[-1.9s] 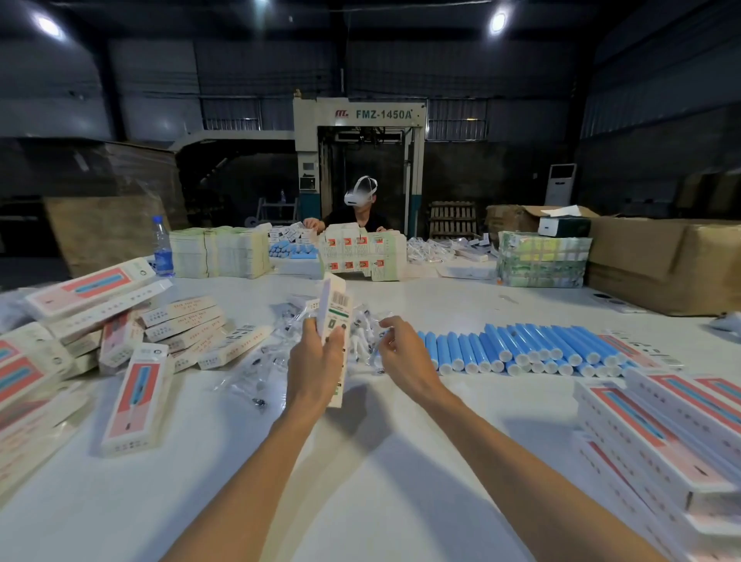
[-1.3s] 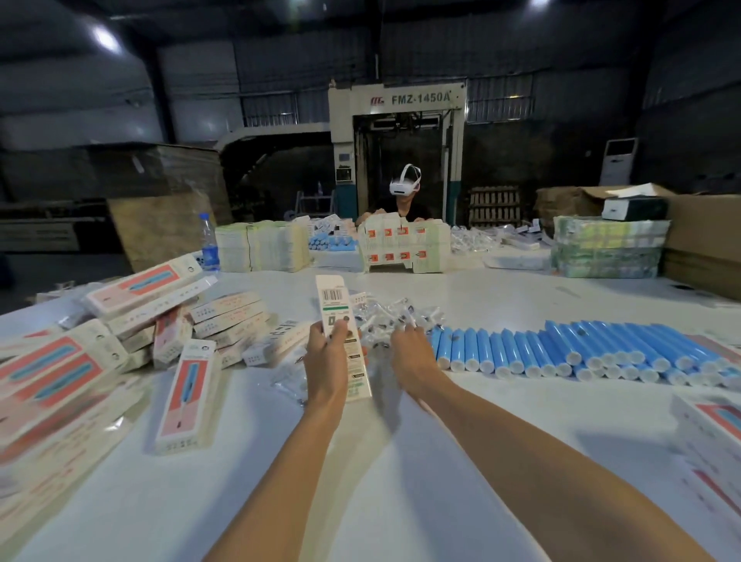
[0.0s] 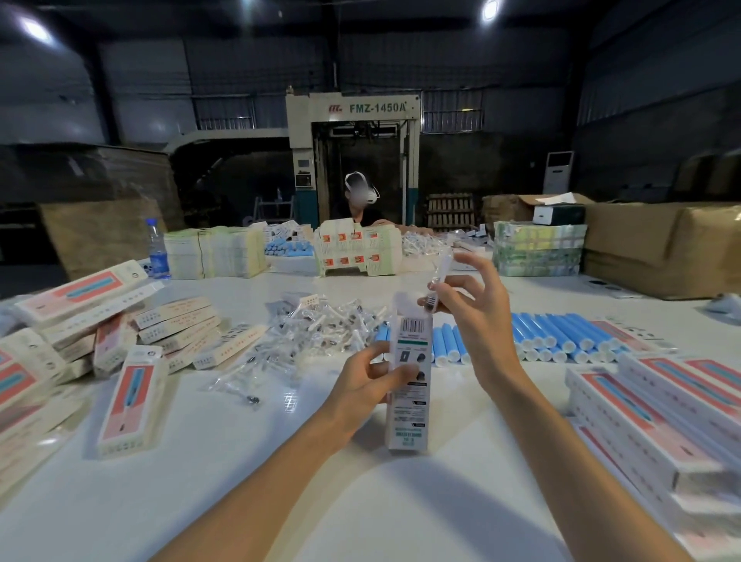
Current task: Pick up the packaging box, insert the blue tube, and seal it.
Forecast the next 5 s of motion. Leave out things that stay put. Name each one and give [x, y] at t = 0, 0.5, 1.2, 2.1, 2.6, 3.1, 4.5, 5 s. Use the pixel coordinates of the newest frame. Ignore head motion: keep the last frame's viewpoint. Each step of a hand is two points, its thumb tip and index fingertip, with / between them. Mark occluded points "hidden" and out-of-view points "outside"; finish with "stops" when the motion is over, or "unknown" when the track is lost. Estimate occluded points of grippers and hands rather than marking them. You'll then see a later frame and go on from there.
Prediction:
white and pink packaging box: [410, 377] [411, 376] [403, 374] [409, 387] [410, 388] [408, 390] [406, 385] [437, 375]
wrapped white brush head: [439, 278] [423, 289] hidden hidden hidden hidden hidden hidden
left hand: [418, 364]/[407, 348] [418, 367]/[411, 350] [407, 361]/[384, 305] [415, 371]/[403, 321] [416, 372]/[401, 318] [415, 372]/[397, 318] [411, 367]/[395, 311] [419, 363]/[394, 322]
right hand: [437, 279]/[456, 254] [414, 298]/[421, 281] [416, 336]/[416, 299] [422, 304]/[418, 298] [424, 306]/[417, 313] [415, 314]/[412, 316] [417, 328]/[419, 302] [426, 355]/[418, 347]

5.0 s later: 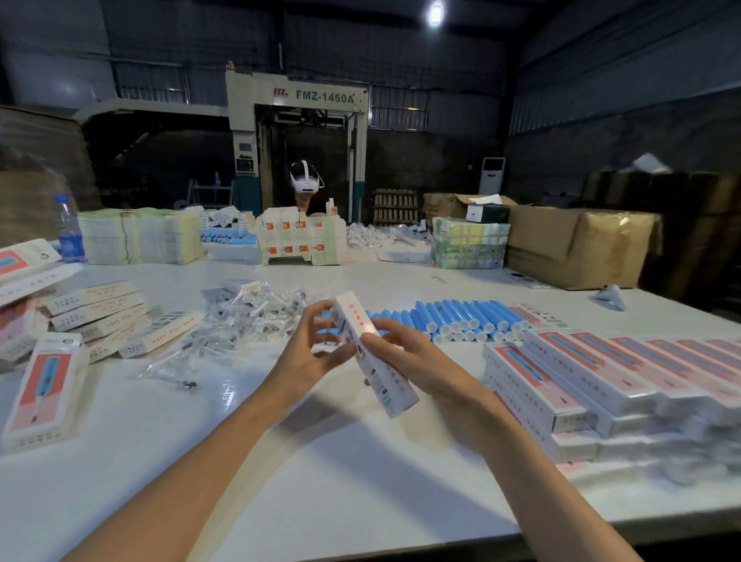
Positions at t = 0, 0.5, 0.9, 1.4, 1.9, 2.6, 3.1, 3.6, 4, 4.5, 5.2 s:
white and pink packaging box: [375, 353] [525, 356] [519, 358] [537, 359] stops
white and pink packaging box: [161, 333] [161, 333] [161, 333] [161, 333] [134, 332] [222, 286] [305, 341] [308, 331] [303, 336] [314, 341] [251, 331]
blue tube: hidden hidden hidden hidden hidden hidden hidden hidden [371, 225] [343, 251] hidden
left hand: [358, 340]/[336, 304] [352, 370]/[366, 365] [352, 372]/[364, 372] [320, 360]/[334, 349] [179, 327]/[166, 310] [241, 306]/[213, 282] [315, 338]/[312, 327] [321, 338]/[313, 321] [320, 337]/[308, 320] [330, 339]/[321, 322] [257, 324]/[248, 322]
right hand: [363, 331]/[357, 326] [515, 349]/[532, 345] [529, 353]/[538, 343] [355, 340]/[354, 347] [335, 372]/[326, 375] [339, 368]/[328, 370] [415, 311]/[417, 304] [415, 322]/[425, 299] [350, 238]/[366, 223] [326, 270]/[339, 260] [308, 315]/[309, 315]

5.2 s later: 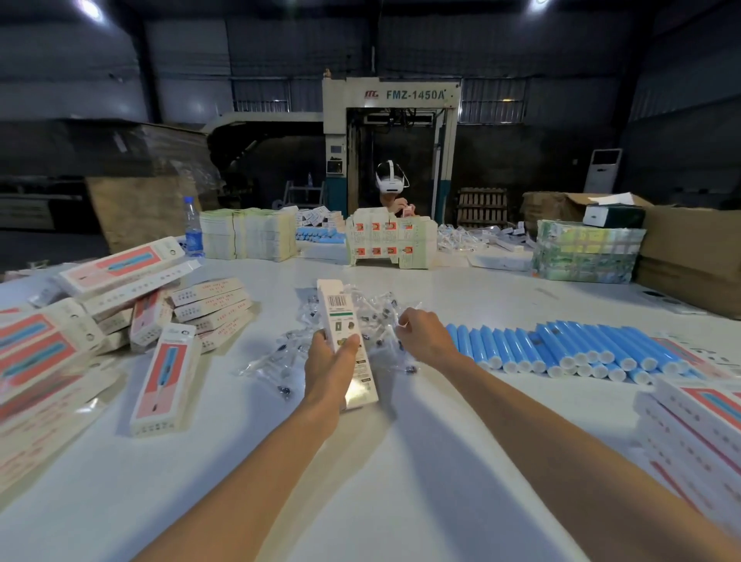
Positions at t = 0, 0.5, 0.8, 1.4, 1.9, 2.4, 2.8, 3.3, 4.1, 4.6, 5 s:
white and pink packaging box: [347, 345] [358, 345] [370, 345] [412, 369] [430, 382] [430, 383] [432, 387] [442, 397] [454, 412] stops
wrapped white brush head: hidden hidden [408, 335] [477, 272] [457, 289] hidden hidden hidden hidden hidden hidden
left hand: [351, 335]/[342, 331] [363, 334]/[355, 330] [378, 337]/[370, 326] [425, 360]/[414, 335] [436, 376]/[430, 346] [437, 375]/[432, 350] [439, 374]/[430, 344] [442, 377]/[420, 309] [451, 395]/[437, 324] stops
right hand: [401, 327]/[402, 327] [395, 342]/[392, 339] [413, 350]/[408, 359] [481, 275]/[471, 266] [442, 289]/[437, 268] [429, 294]/[438, 288] [434, 333]/[443, 302] [440, 341]/[440, 317] [469, 315]/[467, 314] [465, 314]/[460, 317] [459, 326]/[453, 323]

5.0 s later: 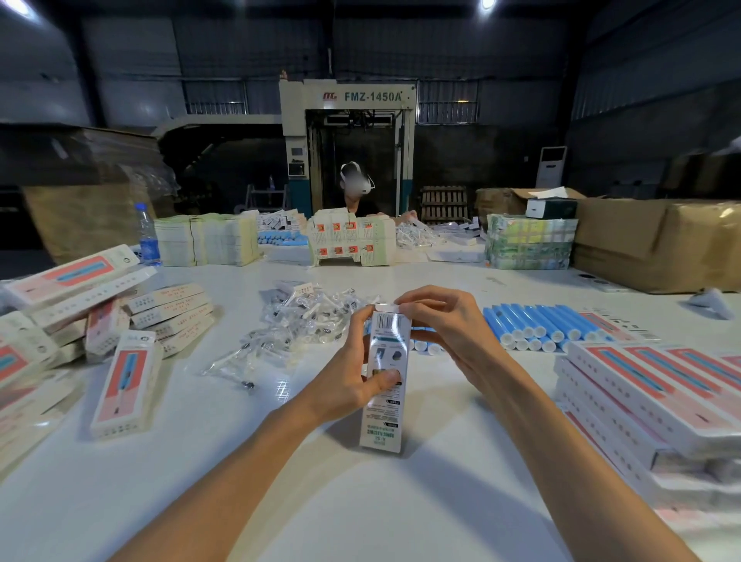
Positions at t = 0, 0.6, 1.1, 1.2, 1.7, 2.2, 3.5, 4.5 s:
white and pink packaging box: [386, 379] [385, 375] [384, 377] [385, 370] [529, 356] outside hidden hidden
left hand: [401, 368]/[381, 305] [403, 363]/[378, 301] [398, 364]/[377, 308] [395, 363]/[373, 309] [519, 350]/[469, 281] [644, 399]/[648, 384] [502, 381]/[505, 375] [193, 297]/[178, 290]
right hand: [402, 310]/[397, 308] [392, 322]/[390, 308] [392, 323]/[389, 307] [393, 319]/[394, 296] [534, 335]/[509, 314] outside [540, 295]/[526, 290] [336, 371]/[320, 367]

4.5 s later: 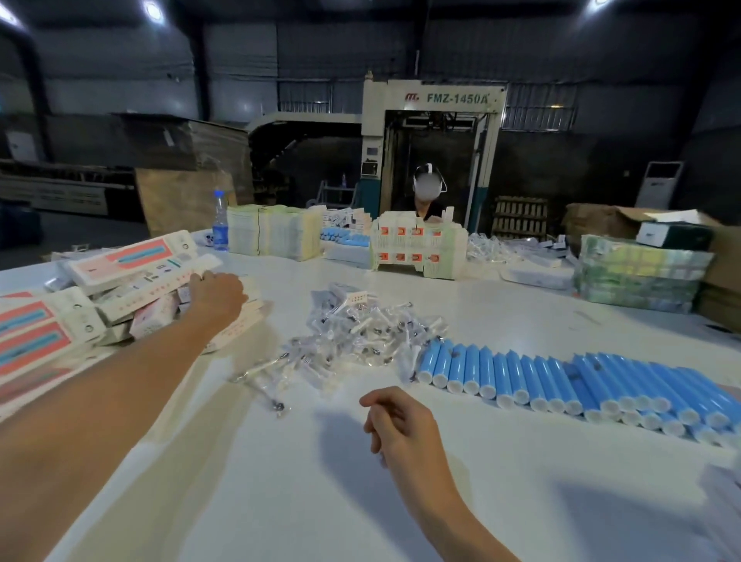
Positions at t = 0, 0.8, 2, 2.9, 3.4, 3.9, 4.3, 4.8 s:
white and pink packaging box: [220, 290] [406, 356] [424, 409] [435, 435] [344, 373] [366, 372] [404, 399] [450, 449]
blue tube: hidden hidden [531, 317] [468, 320] hidden hidden hidden hidden
wrapped white brush head: hidden hidden hidden hidden hidden hidden [455, 344] [533, 307]
left hand: [241, 292]/[228, 282] [389, 344]/[396, 341] [433, 388]/[434, 372] [442, 404]/[442, 393] [349, 350]/[350, 352] [374, 358]/[374, 350] [411, 379]/[410, 366] [459, 415]/[445, 385]
right hand: [379, 414]/[361, 409] [425, 401]/[407, 389] [535, 334]/[536, 343] [460, 324]/[476, 312] [465, 358]/[455, 347] [414, 357]/[415, 341] [452, 359]/[455, 325] [544, 292]/[565, 273]

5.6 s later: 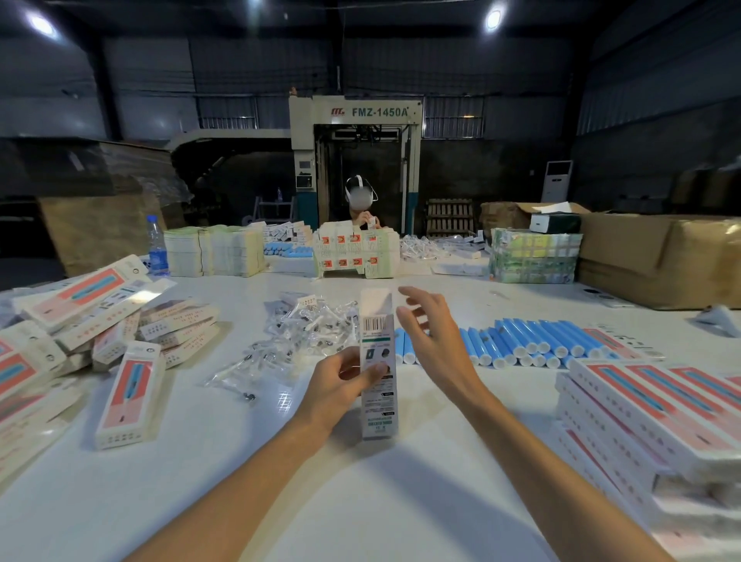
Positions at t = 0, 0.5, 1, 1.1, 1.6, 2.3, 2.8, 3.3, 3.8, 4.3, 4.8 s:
white and pink packaging box: [377, 369] [378, 376] [376, 381] [375, 380] [373, 384] [371, 385] [371, 386] [373, 386] [403, 357] [729, 320] outside
left hand: [387, 362]/[380, 351] [385, 369]/[366, 313] [388, 372]/[364, 318] [386, 372]/[364, 318] [390, 368]/[368, 316] [383, 372]/[362, 316] [384, 371]/[359, 314] [384, 370]/[361, 316] [400, 346]/[372, 297] [621, 415]/[644, 381] outside
right hand: [400, 307]/[395, 291] [391, 341]/[386, 316] [395, 300]/[399, 299] [389, 301]/[391, 298] [388, 307]/[385, 317] [378, 314]/[377, 320] [376, 326]/[377, 325] [384, 333]/[379, 322] [420, 346]/[395, 340] [736, 333]/outside outside

